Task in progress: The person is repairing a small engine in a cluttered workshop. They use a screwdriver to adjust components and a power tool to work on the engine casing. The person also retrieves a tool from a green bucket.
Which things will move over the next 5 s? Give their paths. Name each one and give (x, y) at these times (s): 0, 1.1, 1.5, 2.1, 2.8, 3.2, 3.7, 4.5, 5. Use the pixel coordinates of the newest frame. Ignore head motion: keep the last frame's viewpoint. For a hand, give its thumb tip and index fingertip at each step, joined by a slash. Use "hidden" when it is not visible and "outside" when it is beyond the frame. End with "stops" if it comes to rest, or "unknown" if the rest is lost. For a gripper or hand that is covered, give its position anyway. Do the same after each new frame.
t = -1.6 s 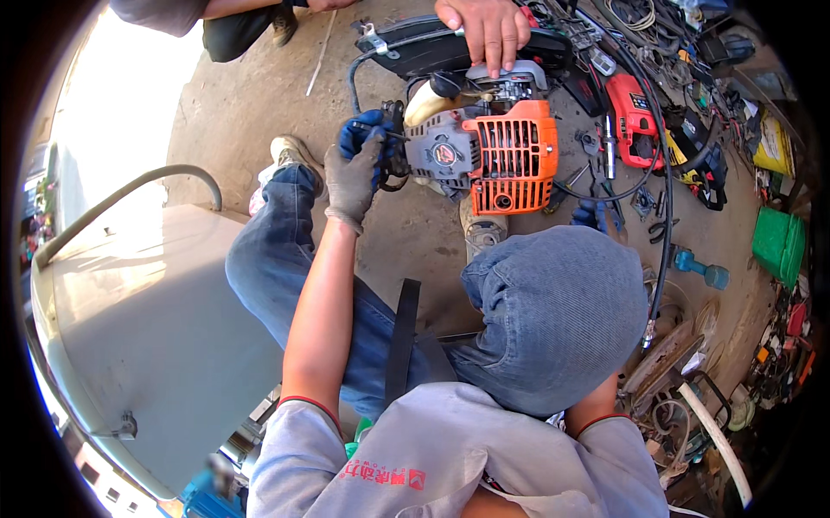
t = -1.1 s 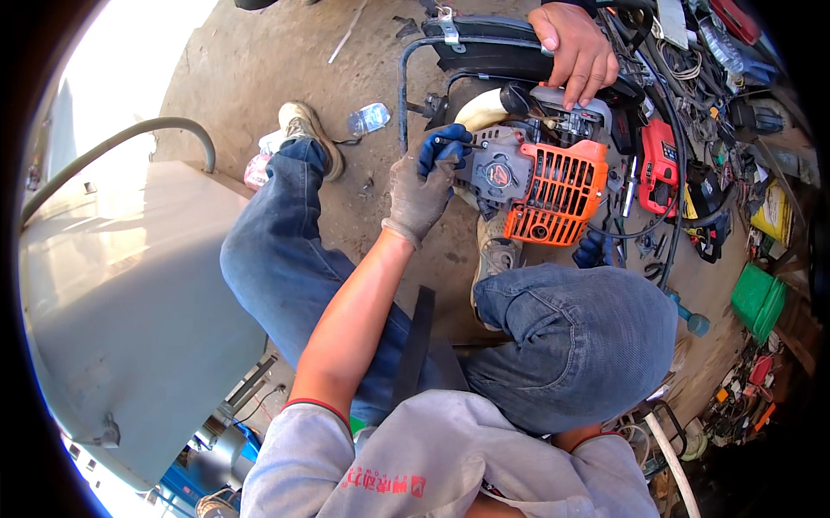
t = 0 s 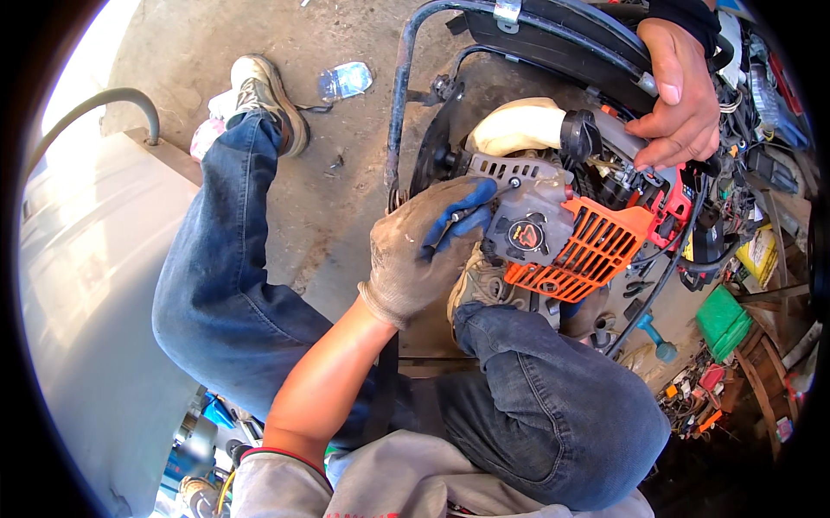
thin metal screwdriver bit: (460, 216) (496, 224) (495, 227) (482, 230) (451, 204) (612, 302) hidden hidden hidden
left hand: (461, 221)/(475, 179) (497, 250)/(499, 207) (497, 252)/(496, 211) (487, 247)/(499, 193) (476, 205)/(478, 172) (603, 314)/(626, 288) (586, 288)/(609, 252) (495, 161)/(464, 124) (275, 126)/(279, 104)
right hand: (713, 125)/(695, 152) (681, 120)/(656, 131) (660, 115)/(634, 119) (634, 115)/(626, 106) (569, 271)/(563, 260) (624, 336)/(635, 302) (594, 301)/(572, 289) (658, 351)/(654, 328) (708, 304)/(703, 279)

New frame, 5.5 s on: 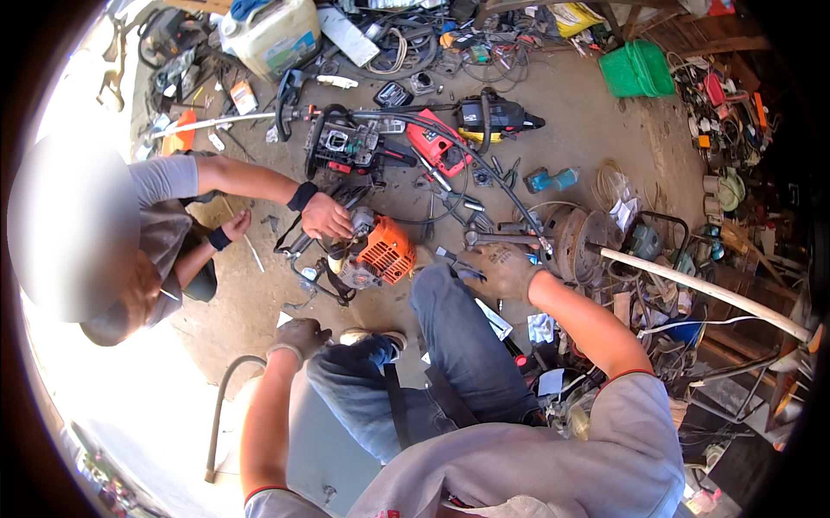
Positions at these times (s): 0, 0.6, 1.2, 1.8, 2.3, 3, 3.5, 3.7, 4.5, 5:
teal impact wrench: (542, 181) (542, 181) (542, 181) (542, 181) (542, 181) (542, 181) (542, 181) (542, 181) (551, 194) (578, 177)
black battery pack: (567, 177) (567, 177) (567, 177) (567, 177) (567, 177) (567, 177) (567, 177) (567, 177) (546, 170) (570, 141)
left hand: (328, 333)/(314, 335) (436, 212)/(411, 215) (621, 50)/(607, 51) (728, 67)/(720, 69) (742, 94)/(738, 97) (750, 166)/(746, 169) (748, 172)/(742, 176) (735, 165)/(728, 177) (553, 186)/(553, 204) (579, 190)/(572, 191)
right hand: (466, 279)/(462, 259) (610, 322)/(603, 312) (683, 180)/(680, 174) (714, 177)/(705, 179) (714, 176)/(704, 175) (667, 62)/(655, 53) (653, 53)/(639, 46) (649, 71)/(637, 69) (579, 136)/(564, 128) (585, 144)/(560, 130)

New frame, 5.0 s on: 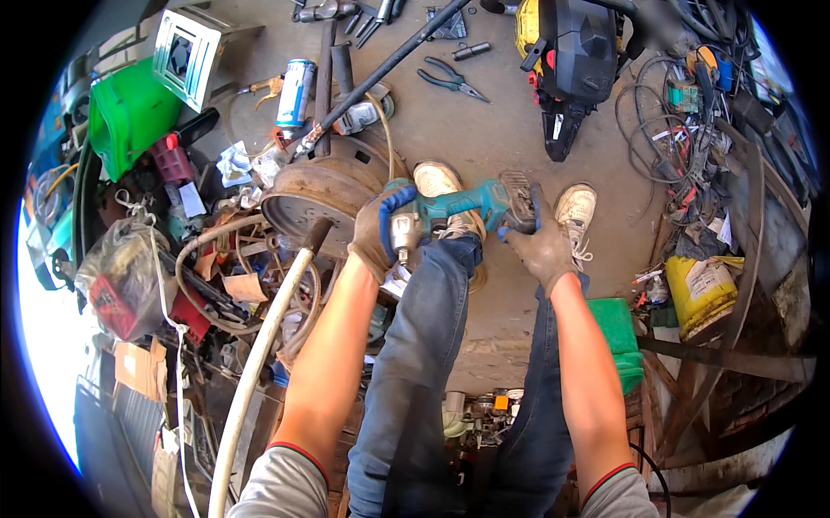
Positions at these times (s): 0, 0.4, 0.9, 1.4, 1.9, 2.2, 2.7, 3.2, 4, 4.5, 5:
orange angle grinder: (361, 114) (361, 114) (361, 114) (361, 114) (361, 114) (344, 108) (314, 135) (177, 423) (292, 485) hidden hidden
teal impact wrench: (444, 210) (485, 197) (491, 163) stops
black battery pack: (517, 201) (552, 238) (552, 218) (542, 204) (549, 199) (549, 201) (544, 217) (469, 373) (503, 459) outside hidden
metal hammer: (326, 65) (326, 65) (326, 65) (326, 60) (281, 56) (285, 46) stops
left hand: (416, 208)/(415, 195) (474, 170)/(474, 163) (437, 138)/(427, 126) (338, 129)/(325, 140) (275, 126)/(264, 122) (334, 136)/(324, 104) (296, 165)/(295, 148) (247, 256)/(270, 257) (375, 331)/(369, 313) (153, 390)/(151, 373) unknown
right hand: (509, 233)/(540, 186) (550, 268)/(574, 228) (562, 250)/(577, 207) (552, 241)/(569, 200) (562, 234)/(577, 194) (560, 240)/(579, 194) (560, 257)/(574, 212) (480, 406)/(507, 327) (467, 470)/(545, 401) outside/(231, 465) unknown

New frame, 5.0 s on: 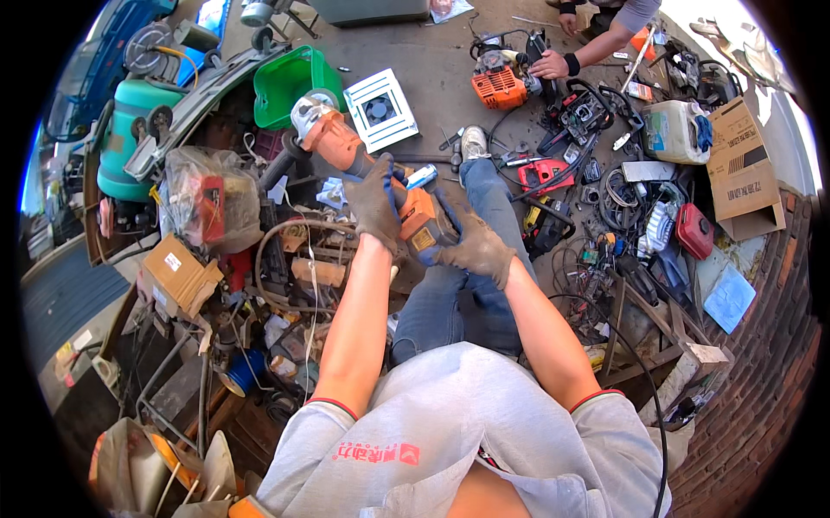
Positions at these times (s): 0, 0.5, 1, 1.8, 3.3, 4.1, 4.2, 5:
orange angle grinder: (353, 155) outside (528, 19) (549, 16) (533, 0) (556, 27) (556, 25) (476, 28)
black battery pack: (433, 233) (519, 113) (541, 86) (435, 26) hidden hidden hidden (420, 24)
left hand: (387, 159)/(383, 160) (493, 69)/(471, 60) outside (463, 17)/(469, 27) (410, 15)/(427, 16) (441, 19)/(455, 30) (439, 21)/(454, 31) (446, 49)/(452, 46)
right hand: (426, 257)/(448, 194) (452, 45)/(475, 52) (517, 46)/(522, 54) (507, 69)/(500, 67) (449, 29)/(452, 29) (468, 43)/(461, 46) (465, 43)/(459, 47) (478, 65)/(477, 68)

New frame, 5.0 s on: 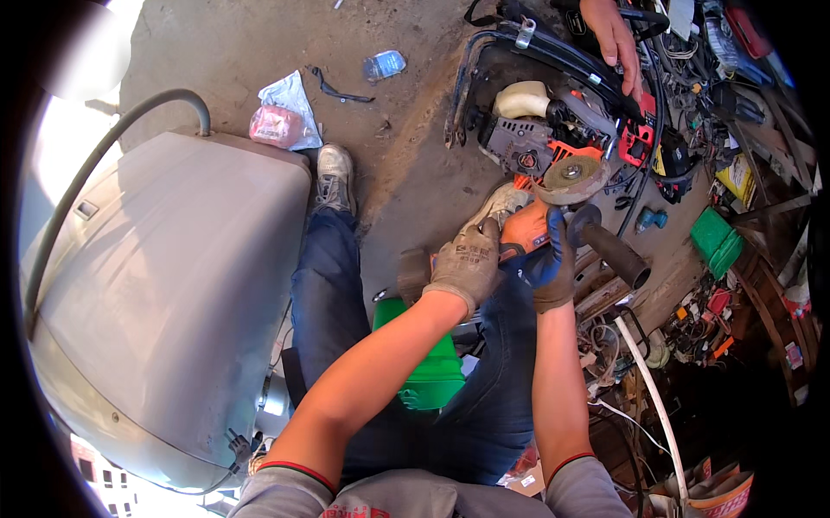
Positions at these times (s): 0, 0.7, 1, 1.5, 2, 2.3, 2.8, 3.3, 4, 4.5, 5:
orange angle grinder: (521, 233) (477, 256) (474, 264) (463, 247) (475, 221) (479, 221) (480, 229) (476, 218) (483, 223) (499, 222) (534, 219)
black battery pack: (415, 275) (373, 269) (370, 266) (363, 257) (368, 251) (377, 256) (371, 255) (368, 251) (374, 250) (390, 246) (424, 244)
small engine with orange cover and frame: (542, 136) (542, 136) (542, 136) (539, 129) (539, 110) (544, 115) (538, 89) (561, 69) stops
left hand: (504, 264)/(485, 234) (454, 277)/(446, 253) (447, 285)/(441, 257) (435, 270)/(433, 240) (452, 249)/(441, 224) (464, 255)/(446, 224) (454, 259)/(443, 231) (455, 252)/(438, 224) (456, 256)/(447, 227) (471, 252)/(462, 225) (512, 256)/(498, 219)
right hand: (552, 218)/(537, 202) (569, 238)/(580, 216) (545, 223)/(537, 223) (595, 162)/(579, 143) (604, 127)/(589, 128) (594, 142)/(583, 153) (597, 82)/(620, 113) (554, 89)/(562, 108) (537, 43)/(535, 16) (579, 81)/(589, 63) (621, 92)/(624, 78)

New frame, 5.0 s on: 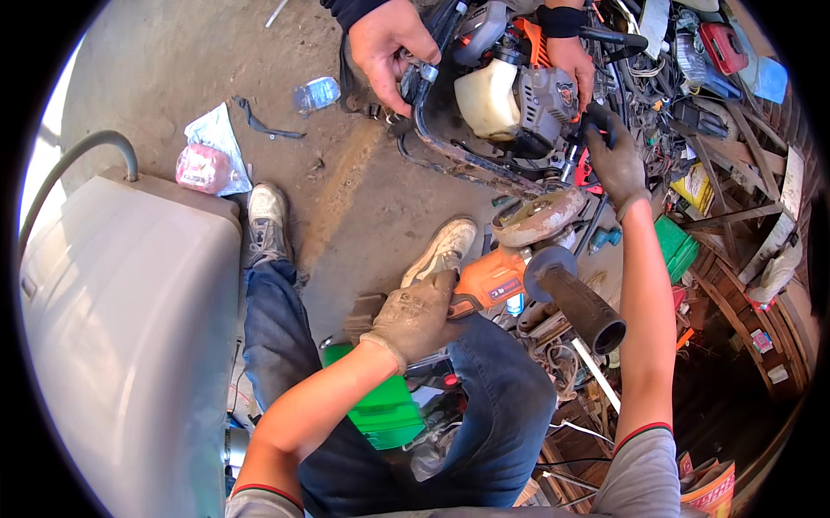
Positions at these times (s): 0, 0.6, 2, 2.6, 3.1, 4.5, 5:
orange angle grinder: (488, 280) (616, 243) (605, 184) (609, 190) (626, 155) (622, 139) (667, 220)
black battery pack: (367, 316) hidden (604, 316) (593, 340) (652, 277) (660, 259) (616, 288)
left hand: (466, 323)/(448, 282) (586, 303)/(581, 267) (677, 69)/(649, 63) outside/(620, 12) (648, 99)/(620, 59) (645, 49)/(625, 34) (660, 41)/(653, 41)
right hand: (590, 128)/(593, 110) (602, 266)/(592, 247) (592, 207)/(597, 186) (600, 230)/(595, 209) (620, 198)/(619, 157) (619, 180)/(621, 143) (648, 229)/(651, 219)

